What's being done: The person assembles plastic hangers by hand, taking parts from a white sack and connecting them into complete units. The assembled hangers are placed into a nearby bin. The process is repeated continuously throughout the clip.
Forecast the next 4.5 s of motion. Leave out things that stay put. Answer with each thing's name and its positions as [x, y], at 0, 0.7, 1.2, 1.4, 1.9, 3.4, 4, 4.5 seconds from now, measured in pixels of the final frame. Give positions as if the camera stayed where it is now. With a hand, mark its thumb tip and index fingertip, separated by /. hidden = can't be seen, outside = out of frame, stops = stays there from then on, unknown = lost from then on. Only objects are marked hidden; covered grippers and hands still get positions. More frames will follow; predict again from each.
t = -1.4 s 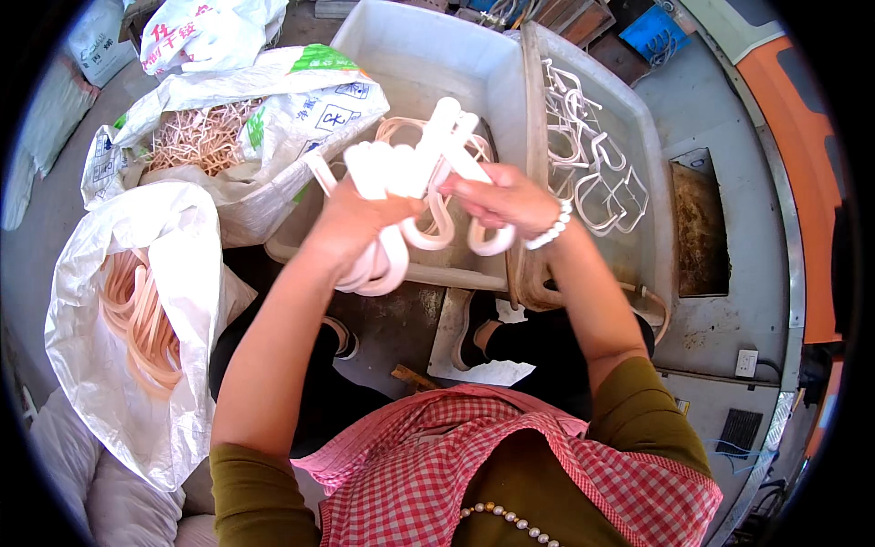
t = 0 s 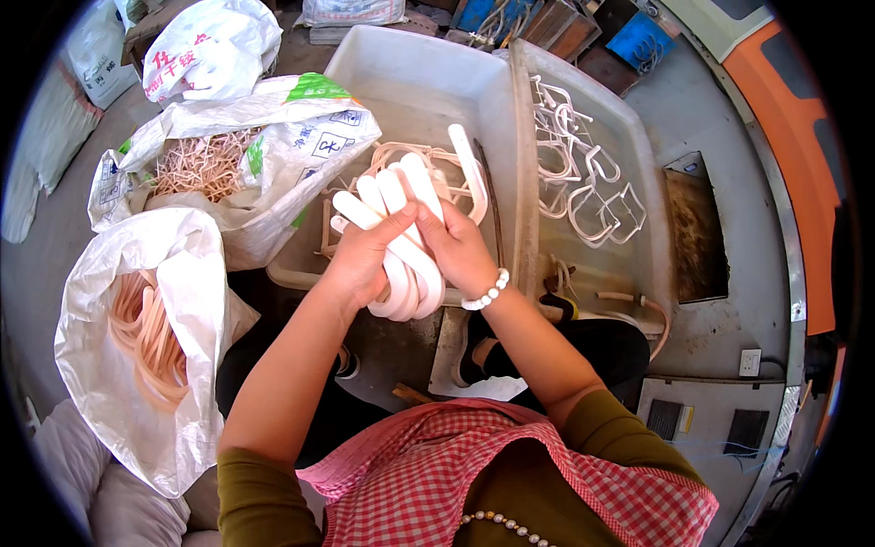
large bundle of pink plastic hanger pieces: [401, 235] [385, 243] [333, 200] [314, 199] [371, 240] [426, 276] [448, 292] [194, 311]
thin pink plastic sprue: hidden hidden [490, 242] [486, 349] hidden hidden hidden hidden
left hand: [411, 205]/[411, 193] [436, 255]/[419, 223] [408, 249]/[398, 229] [397, 224]/[378, 203] [389, 196]/[382, 181] [384, 201]/[438, 238] [462, 327]/[486, 298] [209, 403]/[229, 268]
right hand: [418, 211]/[410, 206] [449, 191]/[446, 164] [474, 216]/[479, 216] [467, 342]/[470, 351] [345, 102]/[353, 69] [486, 303]/[483, 299] [436, 257]/[418, 247] [409, 222]/[365, 215]

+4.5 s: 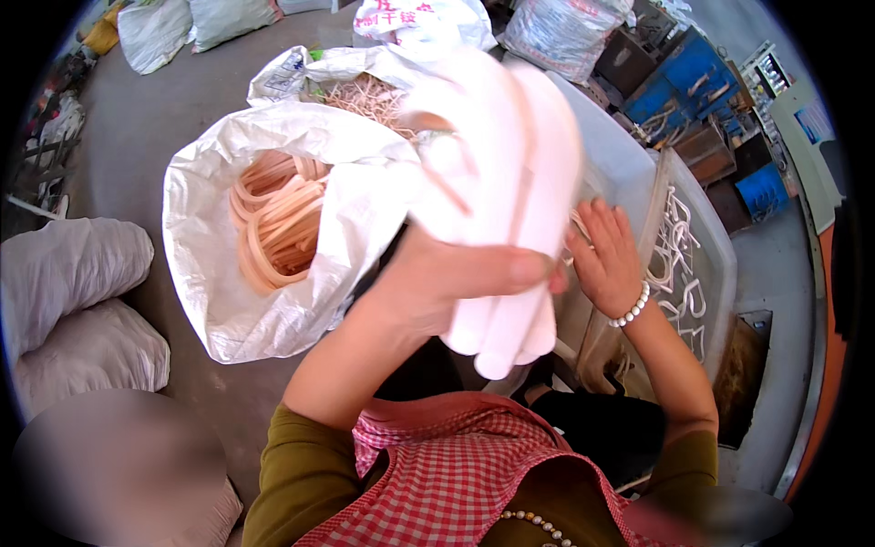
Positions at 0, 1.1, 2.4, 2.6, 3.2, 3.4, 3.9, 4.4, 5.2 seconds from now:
large bundle of pink plastic hanger pieces: [499, 205] [316, 180] [290, 161] [279, 179] [302, 152] stops
small bunch of pink plastic hanger pieces: hidden hidden hidden hidden [490, 242] [496, 248] [523, 239] [522, 300] [526, 292]
plain white woven sack: [280, 226] [308, 216] [288, 168] [306, 170] [303, 178] stops
left hand: [544, 261]/[550, 197] [333, 214]/[338, 197] [314, 155]/[291, 126] [322, 151]/[291, 117] [505, 179]/[489, 159] [532, 183]/[522, 179] [495, 223]/[470, 234] [511, 293]/[500, 286] [514, 314]/[508, 300]
right hand: [584, 249]/[566, 226] [351, 95]/[368, 102] [329, 80]/[363, 23] [378, 139]/[391, 114] [499, 267]/[505, 255] [471, 260]/[488, 226] [533, 281]/[533, 266] [524, 366]/[514, 341] [492, 272]/[487, 268]

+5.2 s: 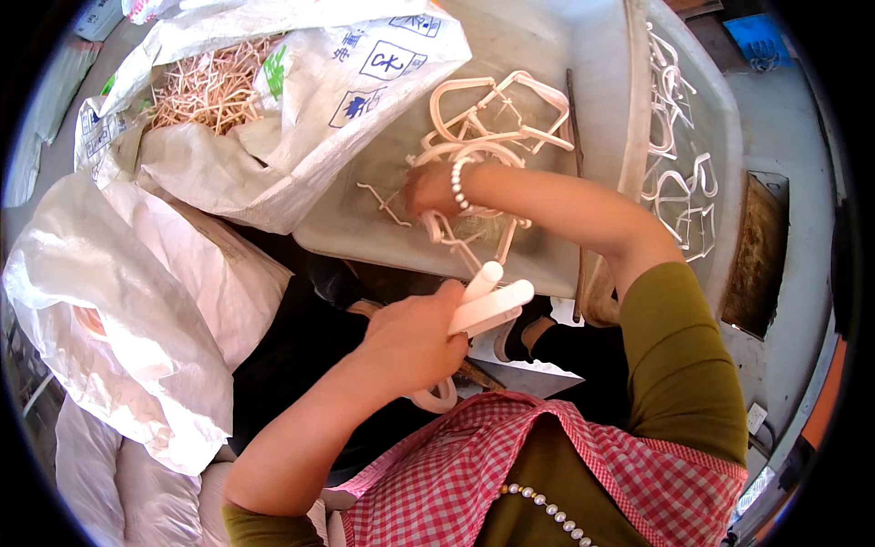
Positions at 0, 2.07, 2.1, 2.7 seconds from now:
small bunch of pink plastic hanger pieces: [472, 304] [583, 300] [578, 298] [476, 218]
left hand: [463, 333]/[452, 303] [451, 138]/[510, 164] [446, 131]/[516, 158] [483, 178]/[470, 143]
right hand: [434, 209]/[425, 206] [722, 265]/[704, 240] [707, 255]/[683, 229] [514, 293]/[540, 202]

